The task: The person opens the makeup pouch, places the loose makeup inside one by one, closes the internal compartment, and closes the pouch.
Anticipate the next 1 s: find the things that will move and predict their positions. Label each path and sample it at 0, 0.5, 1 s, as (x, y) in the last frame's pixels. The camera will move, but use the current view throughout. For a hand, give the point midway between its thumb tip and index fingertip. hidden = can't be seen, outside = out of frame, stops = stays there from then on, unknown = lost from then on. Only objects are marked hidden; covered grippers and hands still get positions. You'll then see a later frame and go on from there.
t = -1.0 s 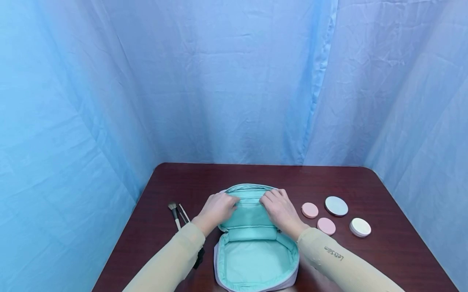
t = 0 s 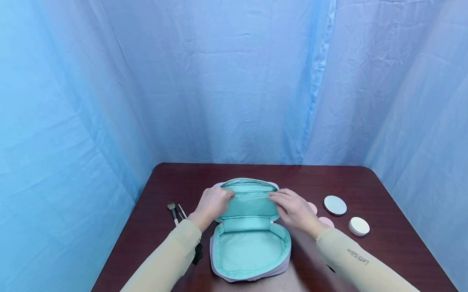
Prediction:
right hand: (273, 201) (292, 202) (284, 197)

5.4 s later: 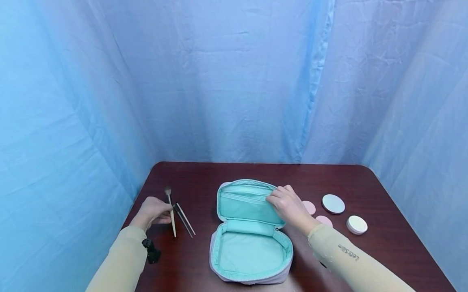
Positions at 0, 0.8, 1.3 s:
large powder brush with cream handle: (172, 212) (215, 179) (233, 173)
left hand: (173, 210) (215, 176) (234, 171)

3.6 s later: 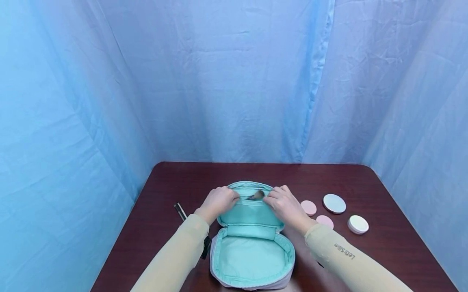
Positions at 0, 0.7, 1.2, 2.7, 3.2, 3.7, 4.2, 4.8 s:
thin gray makeup brush: (180, 214) (180, 214) (180, 214) (180, 214) (184, 216) (181, 221) (181, 223) (195, 192)
thin pale pink makeup brush: (183, 213) (183, 213) (183, 213) (183, 213) (188, 212) (203, 203) stops
left hand: (239, 201) (231, 191) (206, 187) (185, 213) (184, 218) (180, 220) (179, 221) (197, 189)

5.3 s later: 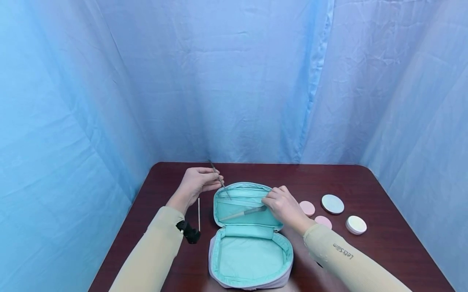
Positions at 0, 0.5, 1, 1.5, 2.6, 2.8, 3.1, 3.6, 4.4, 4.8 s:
thin gray makeup brush: (220, 179) (229, 178) (230, 180) (230, 184) (234, 198) (236, 199) (235, 201) (238, 211) stops
left hand: (220, 173) (228, 172) (231, 175) (231, 178) (241, 193) (242, 196) (240, 198) (240, 198) (204, 194) (199, 202)

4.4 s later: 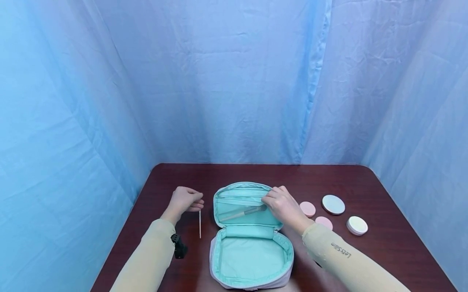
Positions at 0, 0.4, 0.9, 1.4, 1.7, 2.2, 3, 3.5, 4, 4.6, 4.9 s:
thin pale pink makeup brush: (200, 219) (200, 219) (200, 219) (199, 217) (195, 218) (191, 222) (195, 203) (209, 183) (223, 178) (233, 183) (234, 187)
left hand: (205, 195) (199, 203) (199, 211) (202, 216) (198, 217) (195, 220) (200, 201) (214, 182) (228, 177) (235, 182) (236, 185)

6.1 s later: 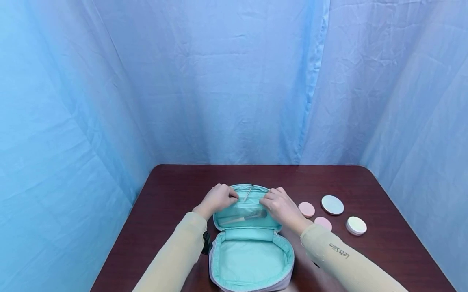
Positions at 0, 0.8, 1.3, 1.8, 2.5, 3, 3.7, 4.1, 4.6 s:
thin pale pink makeup brush: (244, 201) (247, 201) (252, 206) (251, 216) stops
left hand: (240, 198) (247, 199) (248, 202) (248, 207) (243, 200) (226, 184) (218, 203) (215, 214) (213, 211)
right hand: (261, 202) (262, 202) (261, 202) (260, 202) (259, 201) (260, 202) (263, 201) (263, 200) (273, 194)

